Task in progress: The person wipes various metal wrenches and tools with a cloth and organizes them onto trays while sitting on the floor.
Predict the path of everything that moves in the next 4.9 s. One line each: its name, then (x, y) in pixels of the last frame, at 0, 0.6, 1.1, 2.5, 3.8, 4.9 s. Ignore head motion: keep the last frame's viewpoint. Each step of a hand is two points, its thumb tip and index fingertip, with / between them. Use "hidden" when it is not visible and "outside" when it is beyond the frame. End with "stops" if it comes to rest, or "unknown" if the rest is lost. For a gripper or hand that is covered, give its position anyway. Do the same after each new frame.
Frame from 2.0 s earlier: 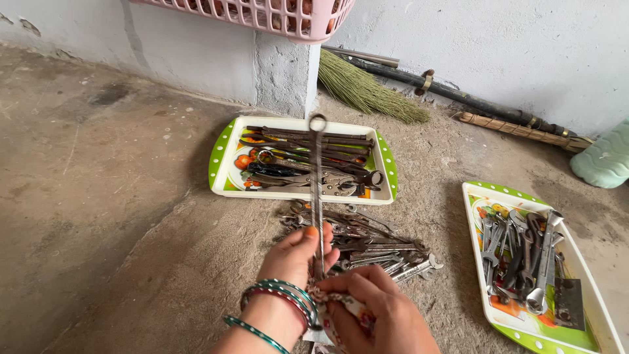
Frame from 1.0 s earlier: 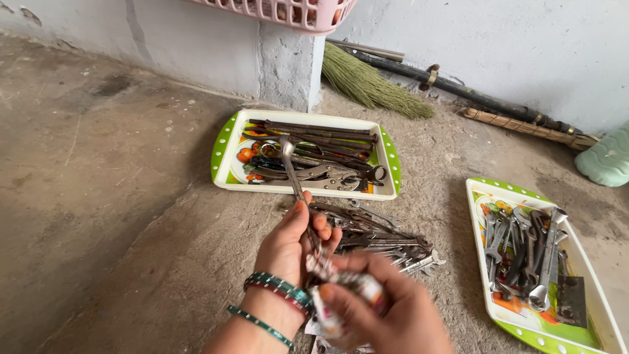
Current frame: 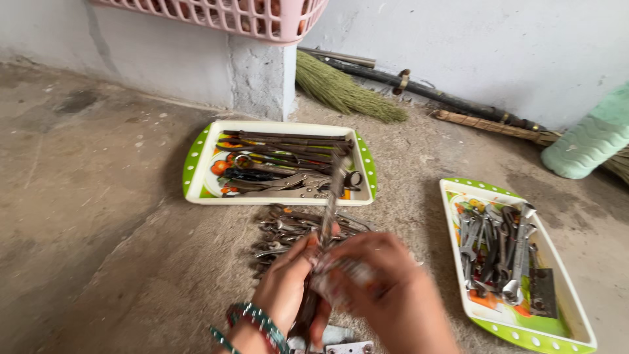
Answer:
long double-ended ring wrench: (326, 231) (348, 248) (351, 252) (329, 252) (538, 264) (525, 257)
white floral cloth: (342, 275) (347, 277) (357, 273) (367, 280) (382, 283) (369, 289)
left hand: (311, 242)/(339, 229) (307, 230)/(323, 308) (318, 238)/(314, 319) (330, 259)/(340, 260) (461, 277)/(448, 263) (321, 264)/(319, 245)
right hand: (337, 281)/(334, 259) (330, 286)/(338, 254) (339, 279)/(344, 252) (359, 264)/(365, 249) (551, 266)/(537, 253) (363, 303)/(364, 284)

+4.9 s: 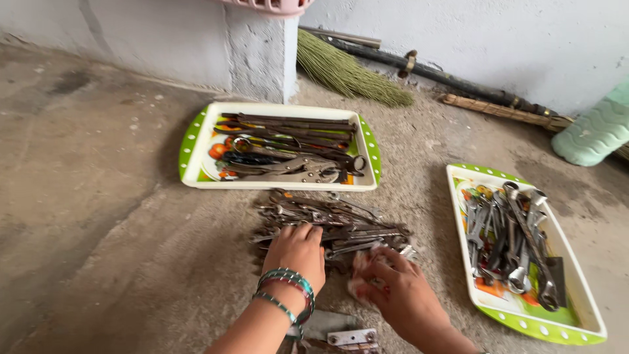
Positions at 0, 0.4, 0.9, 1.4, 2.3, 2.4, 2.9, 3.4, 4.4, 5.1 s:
white floral cloth: (369, 275) (387, 259) (407, 243) (355, 264) (381, 230) (374, 239) (379, 241) (361, 258) (377, 249) (372, 248)
thick open-ended wrench: hidden hidden (303, 217) (303, 247) (329, 261) (321, 260) (330, 268) (330, 268) (333, 259) (334, 261)
left hand: (319, 250)/(317, 231) (319, 240)/(321, 234) (290, 191)/(299, 190) (289, 239)/(288, 235) (322, 242)/(343, 275) (312, 227)/(339, 260) (320, 232)/(346, 265) (321, 234)/(334, 282) (335, 270)/(327, 255) (336, 269)/(330, 250)
right hand: (363, 290)/(364, 270) (388, 248)/(384, 238) (431, 208)/(401, 213) (335, 272)/(343, 240) (362, 229)/(379, 203) (355, 248)/(354, 226) (363, 236)/(367, 223) (338, 258)/(343, 242) (360, 246)/(359, 227) (352, 246)/(354, 228)

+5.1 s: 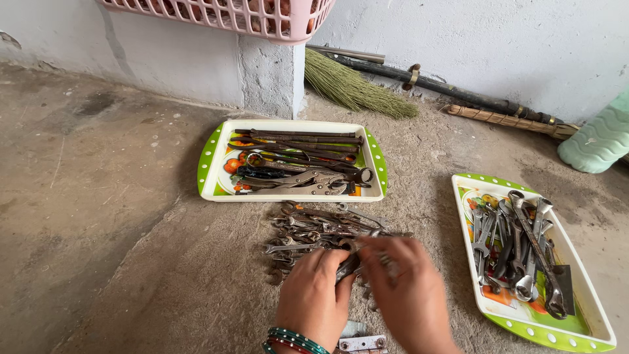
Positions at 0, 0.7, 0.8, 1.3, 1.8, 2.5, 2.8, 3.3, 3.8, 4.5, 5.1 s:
white floral cloth: (381, 256) (401, 242) (402, 242) (406, 243) (373, 272) (414, 216) (403, 224) (401, 228) (406, 228) (388, 237) (412, 234)
thick open-ended wrench: (346, 267) (355, 264) (353, 263) (353, 259) (336, 256) (354, 245) (360, 251) (360, 260) (359, 261) (354, 263) (359, 257)
left hand: (348, 275)/(343, 258) (352, 274)/(344, 255) (351, 272)/(343, 254) (352, 267)/(346, 253) (341, 266)/(340, 231) (343, 247)/(353, 269) (350, 237)/(361, 276) (353, 229)/(348, 293) (345, 232)/(354, 283) (345, 231)/(346, 287) (336, 247)/(362, 282)
right hand: (363, 253)/(365, 237) (389, 233)/(390, 222) (388, 234)/(390, 220) (395, 235)/(396, 222) (350, 277)/(355, 254) (393, 216)/(407, 201) (391, 223)/(396, 204) (392, 225)/(396, 207) (393, 224)/(399, 206) (378, 241)/(385, 220) (410, 223)/(401, 208)

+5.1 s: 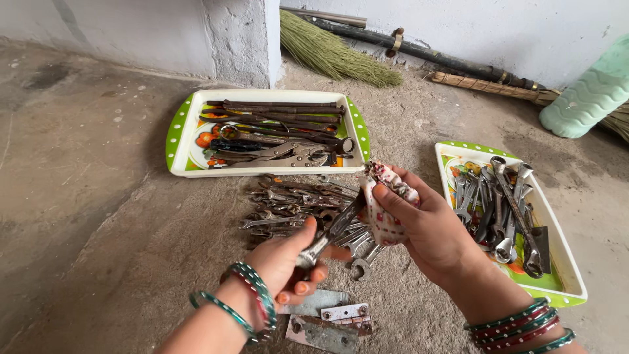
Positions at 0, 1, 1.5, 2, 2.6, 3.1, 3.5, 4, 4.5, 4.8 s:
white floral cloth: (388, 202) (344, 219) (344, 218) (354, 219) (355, 209) (343, 212) (383, 232) (353, 237) (348, 223) (304, 259)
thick open-ended wrench: (334, 228) (313, 247) (318, 245) (324, 248) (320, 248) (316, 249) (325, 236) (287, 210) (286, 252) (288, 248)
left hand: (310, 219)/(338, 254) (307, 212)/(313, 268) (312, 211)/(323, 263) (327, 217)/(326, 270) (305, 209)/(324, 264) (287, 202)/(318, 261) (312, 207)/(303, 261) (278, 195)/(285, 193) (268, 217)/(287, 229) (282, 226)/(295, 232)
right hand: (385, 190)/(377, 175) (333, 232)/(345, 208) (335, 231)/(345, 211) (339, 227)/(357, 215) (342, 216)/(357, 194) (336, 223)/(347, 194) (366, 217)/(363, 225) (342, 220)/(329, 224) (343, 221)/(338, 197) (287, 268)/(288, 233)

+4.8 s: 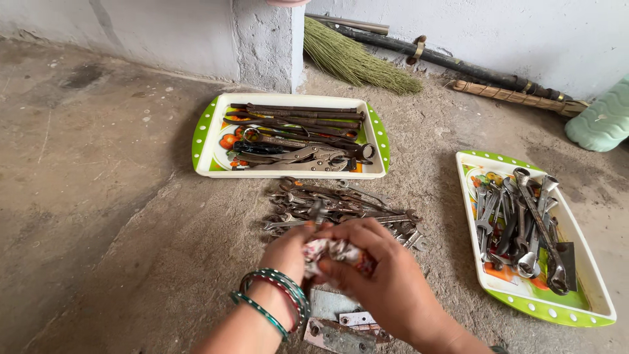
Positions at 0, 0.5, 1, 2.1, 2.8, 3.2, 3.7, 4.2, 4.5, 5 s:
white floral cloth: (336, 258) (342, 264) (337, 274) (385, 224) (409, 209) (388, 229) (393, 224) (388, 226) (360, 236) (346, 266)
thick open-ended wrench: (313, 246) (312, 246) (309, 229) (356, 249) (340, 236) (354, 258) (353, 249) (343, 261) (332, 256) (330, 225)
left hand: (308, 225)/(320, 231) (310, 213)/(323, 216) (303, 198)/(315, 203) (363, 245)/(376, 253) (345, 242)/(348, 240) (365, 262)/(371, 251) (364, 254)/(361, 232) (287, 199)/(360, 238) (292, 200)/(352, 240) (316, 200)/(338, 214)
right hand: (319, 265)/(322, 232) (330, 268)/(329, 252) (323, 279)/(315, 263) (373, 224)/(377, 203) (401, 200)/(403, 183) (380, 226)/(388, 215) (382, 221)/(390, 211) (375, 239)/(379, 228) (346, 248)/(346, 222) (325, 271)/(328, 258)

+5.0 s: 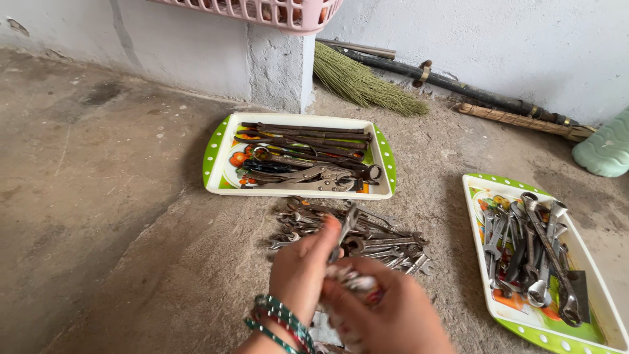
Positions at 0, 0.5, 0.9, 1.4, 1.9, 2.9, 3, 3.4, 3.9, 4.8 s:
white floral cloth: (352, 290) (362, 260) (341, 284) (340, 293) (408, 262) (409, 243) (396, 247) (385, 248) (383, 257) (393, 280)
thick open-ended wrench: (336, 248) (329, 278) (329, 253) (318, 251) (361, 250) (376, 261) (355, 269) (349, 268) (348, 275) (356, 256)
left hand: (322, 223)/(344, 237) (334, 247)/(340, 258) (324, 234)/(341, 239) (310, 233)/(324, 236) (309, 242)/(285, 221) (373, 273)/(363, 284) (364, 263)/(358, 284) (319, 220)/(358, 281) (308, 219)/(364, 280) (306, 202)/(344, 247)
right hand: (331, 295)/(333, 281) (348, 260)/(349, 239) (327, 285)/(332, 278) (317, 287)/(317, 272) (392, 258)/(386, 249) (402, 238)/(406, 215) (375, 244)/(372, 231) (373, 248)/(372, 226) (369, 250)/(371, 226) (366, 283)/(371, 265)

